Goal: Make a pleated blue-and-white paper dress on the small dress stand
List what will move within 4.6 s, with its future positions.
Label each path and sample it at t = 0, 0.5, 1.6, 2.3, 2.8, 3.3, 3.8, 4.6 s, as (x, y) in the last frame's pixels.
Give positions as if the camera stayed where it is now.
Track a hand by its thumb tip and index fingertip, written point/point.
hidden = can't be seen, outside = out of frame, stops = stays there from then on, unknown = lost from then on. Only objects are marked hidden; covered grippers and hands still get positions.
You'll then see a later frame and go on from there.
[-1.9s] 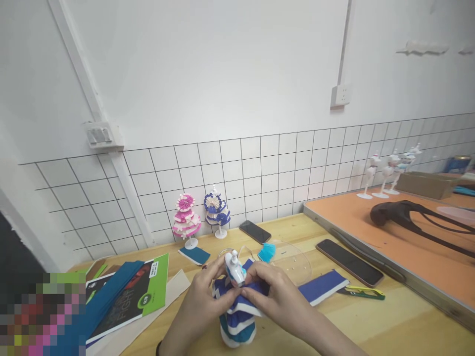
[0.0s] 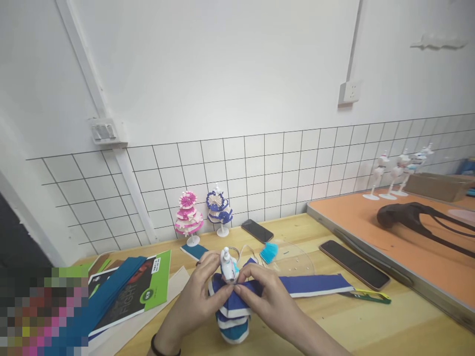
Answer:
left hand: (234, 281)/(238, 268) (229, 284)/(236, 256) (229, 286)/(235, 252) (236, 283)/(238, 262) (231, 284)/(225, 246) (229, 286)/(235, 256) (230, 287)/(234, 255) (230, 287)/(236, 259)
right hand: (238, 285)/(240, 287) (239, 283)/(238, 284) (238, 284)/(241, 285) (239, 283)/(240, 285) (242, 290)/(241, 284) (242, 294)/(241, 301) (242, 285)/(242, 290) (243, 289)/(242, 294)

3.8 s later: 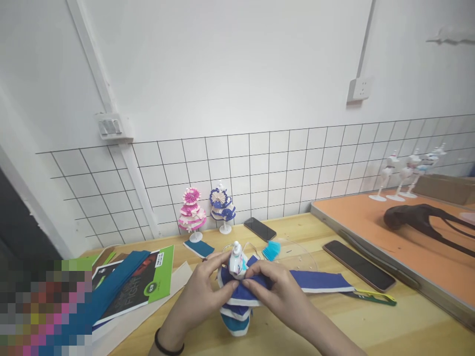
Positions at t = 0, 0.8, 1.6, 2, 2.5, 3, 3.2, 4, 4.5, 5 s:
small white dress stand with tiered blue paper skirt: (237, 288) (236, 290) (237, 290) (237, 289) (235, 287) (237, 299) stops
long blue paper strip with white edge: (301, 281) (308, 289) (300, 280) (302, 284) (307, 285) (311, 288) (313, 290) (306, 288) (307, 288) (312, 288)
left hand: (233, 283)/(237, 251) (234, 282)/(240, 255) (234, 282)/(244, 263) (242, 283)/(244, 261) (237, 279)/(240, 257) (237, 285)/(245, 260) (234, 290)/(242, 260) (234, 291)/(246, 262) (237, 290)/(247, 261) (239, 284)/(241, 253)
right hand: (245, 281)/(246, 286) (246, 285)/(246, 290) (245, 282)/(250, 286) (245, 281)/(247, 280) (247, 288)/(245, 275) (249, 288)/(253, 294) (249, 292)/(250, 298) (246, 290)/(250, 296) (247, 287)/(252, 294) (250, 288)/(250, 285)

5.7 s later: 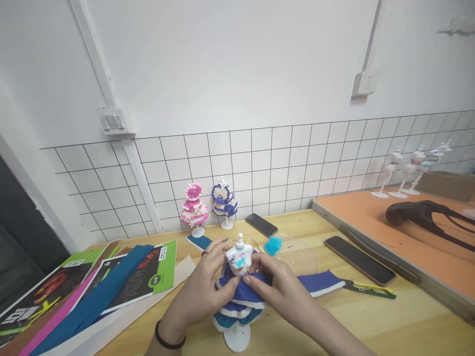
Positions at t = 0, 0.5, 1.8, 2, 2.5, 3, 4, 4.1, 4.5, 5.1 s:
long blue paper strip with white edge: (308, 283) (314, 283) (311, 291) (310, 291) (313, 290) (314, 290) (259, 304) (259, 304) (256, 309) (253, 297)
left hand: (235, 277)/(245, 250) (234, 278)/(242, 251) (235, 282)/(247, 257) (236, 282)/(246, 265) (236, 283)/(245, 277) (237, 284)/(245, 275) (237, 283)/(244, 280) stops
right hand: (248, 277)/(246, 273) (251, 279)/(257, 283) (248, 287)/(241, 294) (249, 288)/(240, 293) (249, 291)/(240, 297) (251, 287)/(245, 294) (251, 286)/(246, 292) (252, 285)/(250, 293) (250, 292)/(242, 297) (252, 283)/(250, 290)

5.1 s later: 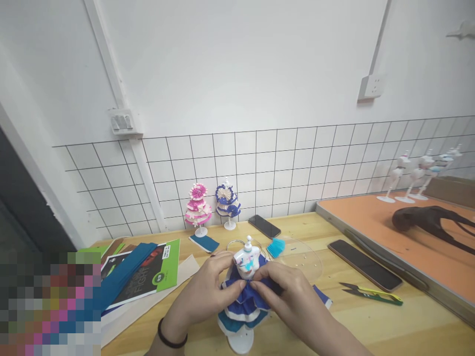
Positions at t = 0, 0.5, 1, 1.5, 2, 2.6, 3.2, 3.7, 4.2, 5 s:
long blue paper strip with white edge: (258, 297) (259, 296) (256, 260) (255, 263) (255, 263) (255, 264) (274, 315) (277, 316) (264, 298) (258, 287)
left hand: (242, 282)/(248, 281) (250, 281)/(250, 278) (241, 267)/(240, 272) (238, 264)/(240, 264) (237, 262)/(238, 265) (240, 262)/(239, 266) (241, 272)/(243, 252) (241, 273)/(242, 265) (239, 274)/(241, 244) (239, 274)/(246, 247)
right hand: (257, 282)/(255, 289) (257, 280)/(258, 288) (257, 291)/(242, 286) (256, 295)/(244, 294) (260, 292)/(245, 290) (255, 297)/(243, 296) (255, 269)/(249, 268) (253, 286)/(262, 290) (249, 283)/(258, 287) (252, 276)/(255, 282)

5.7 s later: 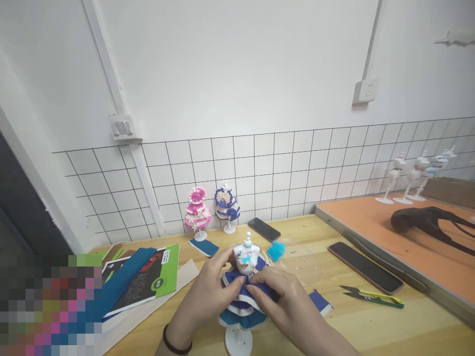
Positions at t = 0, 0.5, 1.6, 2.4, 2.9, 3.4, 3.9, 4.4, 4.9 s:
long blue paper strip with white edge: (262, 290) (259, 292) (261, 289) (257, 282) (258, 282) (259, 286) (259, 288) (261, 270) (261, 269)
left hand: (239, 277)/(245, 259) (239, 278)/(245, 253) (245, 277)/(250, 257) (240, 270)/(229, 232) (238, 273)/(234, 235) (237, 275)/(235, 236) (236, 276)/(236, 240) (235, 279)/(238, 243) (236, 280)/(240, 248)
right hand: (251, 286)/(247, 292) (254, 283)/(247, 288) (253, 280)/(254, 285) (252, 277)/(249, 282) (252, 277)/(254, 283) (251, 283)/(244, 288) (251, 286)/(244, 288) (251, 285)/(244, 290) (252, 289)/(244, 294)

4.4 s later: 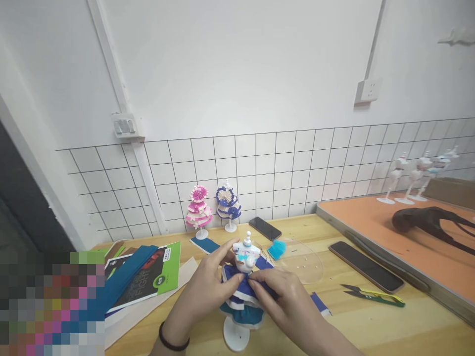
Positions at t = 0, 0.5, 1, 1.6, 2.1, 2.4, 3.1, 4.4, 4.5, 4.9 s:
long blue paper strip with white edge: (263, 267) (263, 266) (263, 268) (264, 288) (265, 284) (265, 283) (266, 284) (266, 288) (266, 285) (264, 280)
left hand: (238, 275)/(240, 240) (239, 276)/(242, 245) (239, 277)/(243, 247) (239, 277)/(244, 249) (241, 278)/(246, 250) (244, 273)/(245, 251) (243, 274)/(235, 231) (243, 272)/(237, 232) (243, 273)/(237, 232) (243, 273)/(242, 235)
right hand: (254, 281)/(247, 286) (254, 285)/(246, 290) (255, 285)/(249, 289) (254, 283)/(252, 289) (253, 277)/(254, 285) (254, 278)/(254, 283) (251, 297)/(259, 302) (257, 302)/(262, 300) (256, 292)/(259, 292) (254, 274)/(253, 280)

